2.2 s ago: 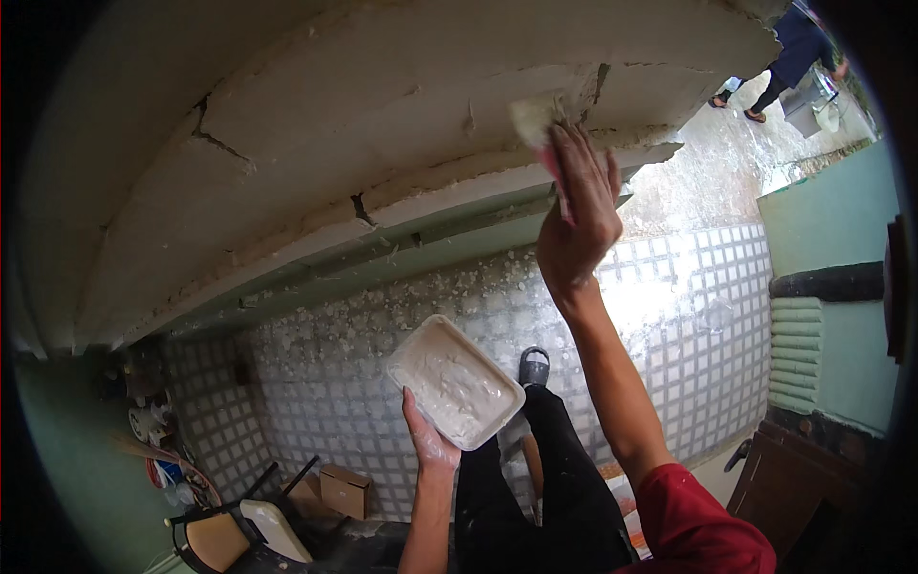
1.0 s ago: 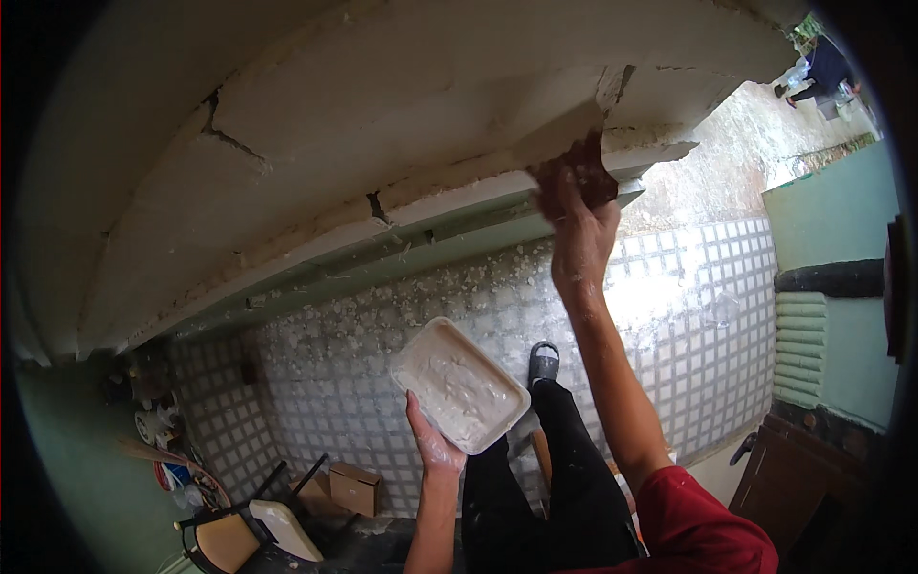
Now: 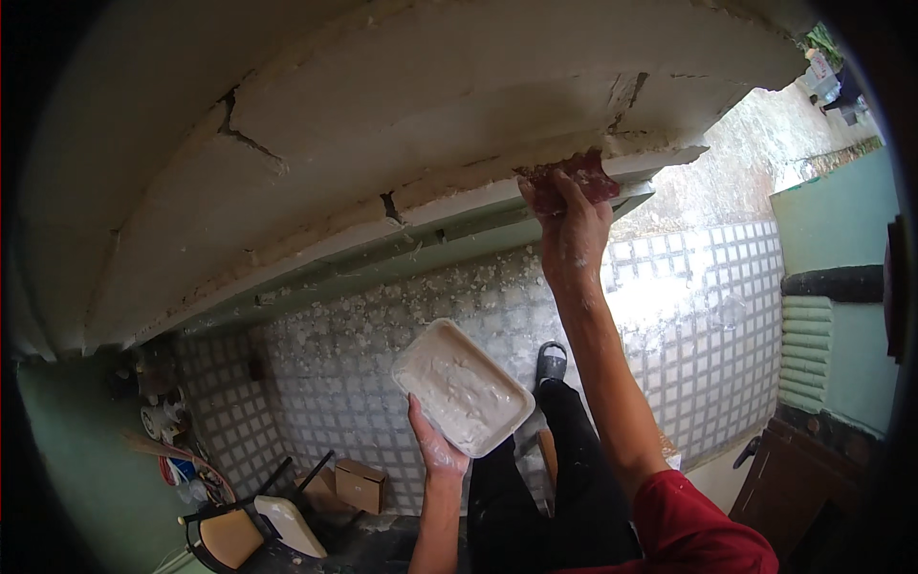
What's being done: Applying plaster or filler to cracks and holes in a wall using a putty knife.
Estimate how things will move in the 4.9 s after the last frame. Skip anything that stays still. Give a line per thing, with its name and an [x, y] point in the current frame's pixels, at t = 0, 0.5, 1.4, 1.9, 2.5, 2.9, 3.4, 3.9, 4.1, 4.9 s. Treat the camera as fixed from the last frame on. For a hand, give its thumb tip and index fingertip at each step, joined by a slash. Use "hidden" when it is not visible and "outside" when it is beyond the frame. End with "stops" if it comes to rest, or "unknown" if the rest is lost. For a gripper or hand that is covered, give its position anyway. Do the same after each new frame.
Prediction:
red putty knife: [565, 177] [576, 159] [589, 149] [561, 153] [544, 106] [557, 125] [581, 115] [600, 141] [601, 121] [460, 156]
right hand: [560, 168]/[563, 153] [578, 160]/[576, 142] [580, 149]/[580, 135] [572, 172]/[566, 144] [528, 133]/[531, 102] [542, 161]/[547, 130] [553, 162]/[556, 125] [597, 178]/[598, 141] [597, 165]/[604, 131] [480, 198]/[479, 156]

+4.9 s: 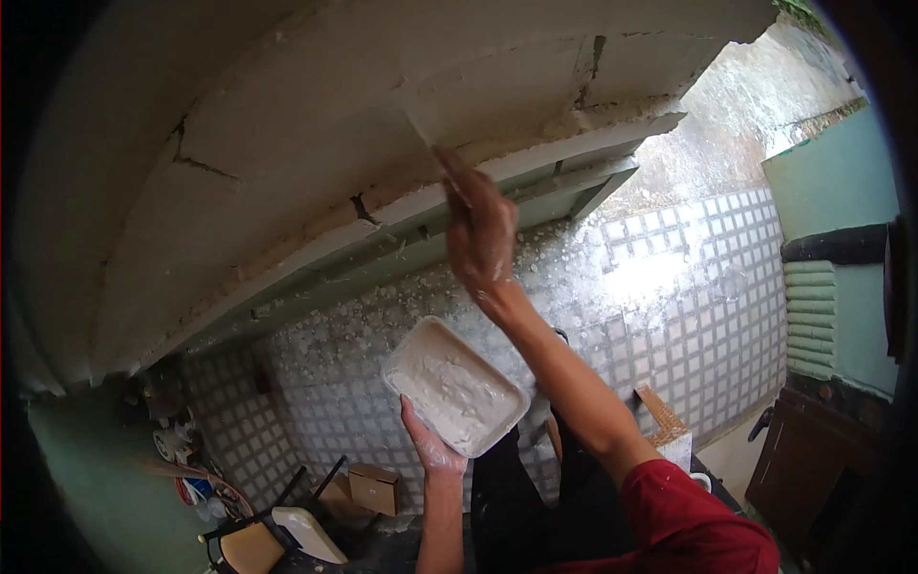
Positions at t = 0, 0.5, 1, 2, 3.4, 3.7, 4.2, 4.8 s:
white plastic plaster tray: [455, 387] hidden hidden hidden [419, 403] [416, 406] [446, 419] [423, 450]
red putty knife: [430, 146] [426, 153] [482, 155] [516, 120] [442, 118] [431, 167] [502, 377] [558, 247]
right hand: [455, 186]/[449, 144] [429, 186]/[413, 153] [487, 182]/[464, 149] [497, 169]/[502, 121] [445, 142]/[435, 108] [446, 203]/[437, 181] [540, 352]/[528, 357] [571, 277]/[561, 242]

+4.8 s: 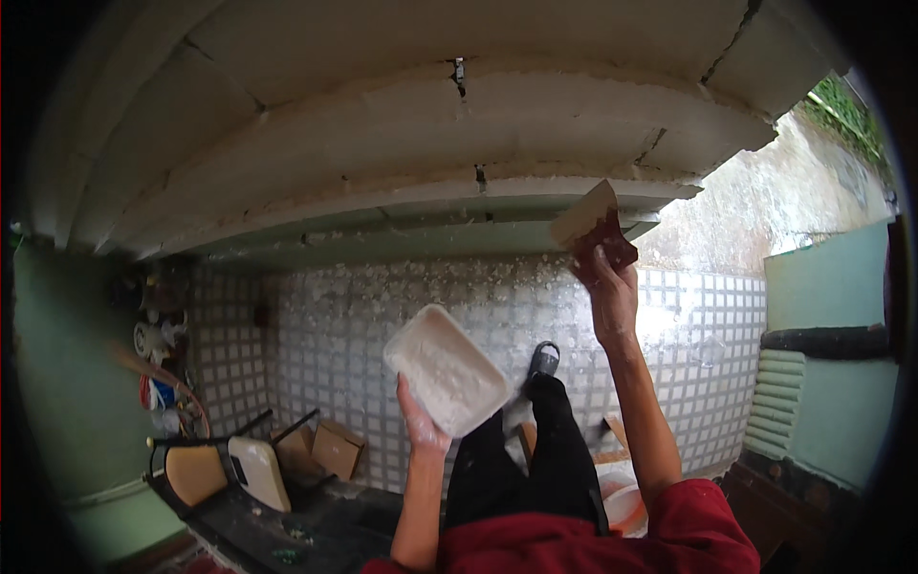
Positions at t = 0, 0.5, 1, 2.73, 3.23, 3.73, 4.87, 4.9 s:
white plastic plaster tray: [448, 370] [440, 384] [433, 394] hidden [437, 392] [431, 394] stops
red putty knife: [594, 232] [542, 137] [526, 147] [543, 166] [550, 154] [596, 141] [465, 129] [471, 134]
right hand: [598, 251]/[596, 232] [546, 160]/[542, 142] [525, 166]/[515, 143] [533, 158]/[522, 160] [537, 151]/[525, 153] [589, 156]/[601, 124] [494, 166]/[484, 129] [495, 170]/[486, 135]

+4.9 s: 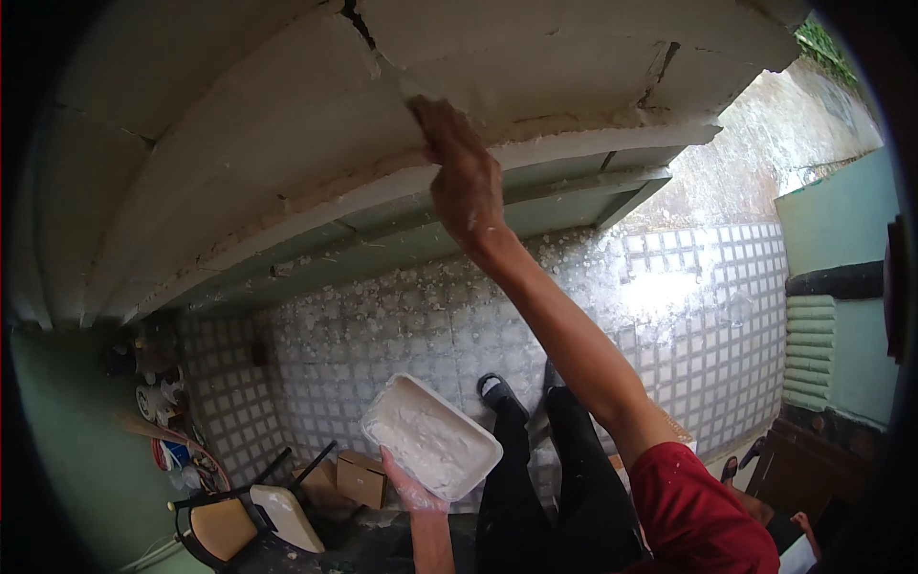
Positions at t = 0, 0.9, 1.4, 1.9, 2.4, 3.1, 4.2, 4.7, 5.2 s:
white plastic plaster tray: [430, 436] [421, 438] [416, 438] [411, 433] [405, 436] hidden hidden hidden [425, 446]
red putty knife: [415, 100] [432, 95] [516, 99] [470, 104] [373, 128] [464, 132] [376, 131] [373, 126] [389, 137]
right hand: [458, 142]/[435, 97] [410, 116]/[417, 120] [512, 134]/[520, 92] [474, 144]/[468, 97] [363, 162]/[361, 123] [471, 156]/[451, 129] [412, 159]/[390, 118] [395, 149]/[367, 118] [415, 162]/[400, 132]

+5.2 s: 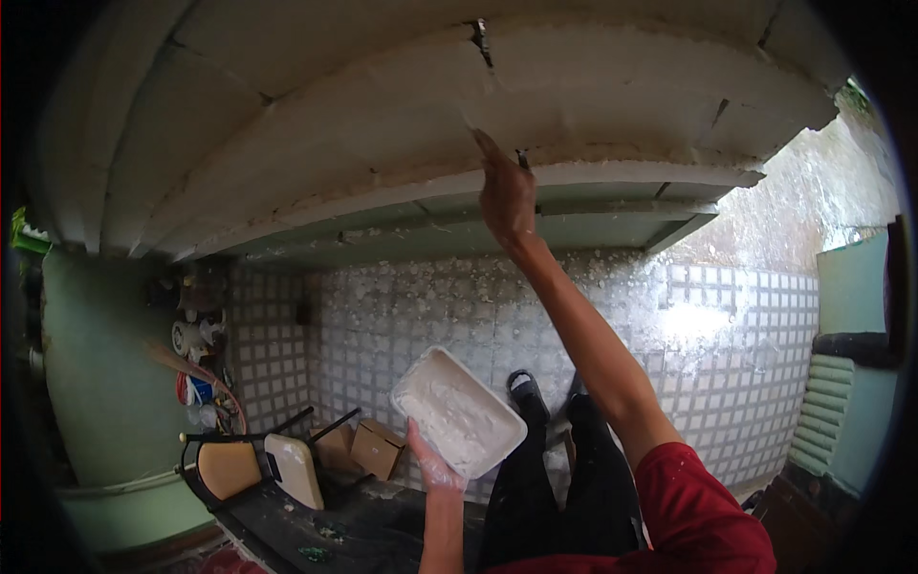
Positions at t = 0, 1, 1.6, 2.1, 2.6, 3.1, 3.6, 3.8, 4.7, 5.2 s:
white plastic plaster tray: [458, 412] [444, 385] [370, 384] [402, 374] [450, 365] [451, 345] [462, 276] [462, 260] [432, 341] [432, 352]
red putty knife: [478, 138] [452, 404] [349, 401] [396, 385] [450, 378] [506, 363] [504, 248] [499, 186] [512, 176] [465, 135]
left hand: [406, 418]/[428, 393] [369, 387]/[428, 346] [314, 368]/[360, 342] [334, 357]/[387, 328] [377, 351]/[433, 323] [390, 335]/[442, 317] [415, 267]/[447, 258] [412, 257]/[440, 247] [387, 338]/[411, 327] [386, 352]/[410, 340]
right hand: [497, 163]/[488, 136] [445, 404]/[466, 368] [335, 393]/[365, 373] [389, 380]/[404, 355] [447, 366]/[454, 353] [505, 354]/[505, 338] [508, 258]/[504, 254] [505, 195]/[499, 191] [508, 166]/[502, 163] [458, 141]/[453, 137]

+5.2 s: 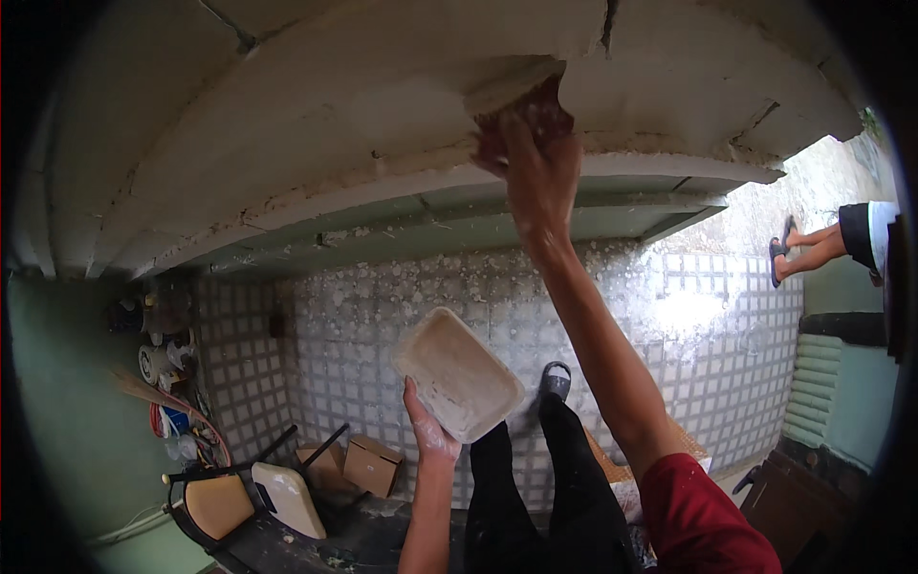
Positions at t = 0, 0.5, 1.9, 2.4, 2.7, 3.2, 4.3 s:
white plastic plaster tray: [456, 375] [451, 391] [441, 401] [430, 406] [430, 406] [433, 406] [422, 409]
red putty knife: [521, 110] [576, 95] [555, 115] [517, 93] [497, 116] [526, 135] [483, 125]
left hand: [404, 380]/[426, 361] [399, 396]/[421, 375] [387, 407]/[411, 384] [378, 412]/[401, 390] [378, 412]/[401, 391] [380, 413]/[403, 389] [370, 414]/[393, 392]
right hand: [514, 117]/[502, 112] [560, 122]/[570, 106] [550, 156]/[559, 116] [535, 131]/[517, 94] [520, 147]/[502, 108] [550, 158]/[536, 121] [498, 151]/[477, 118]

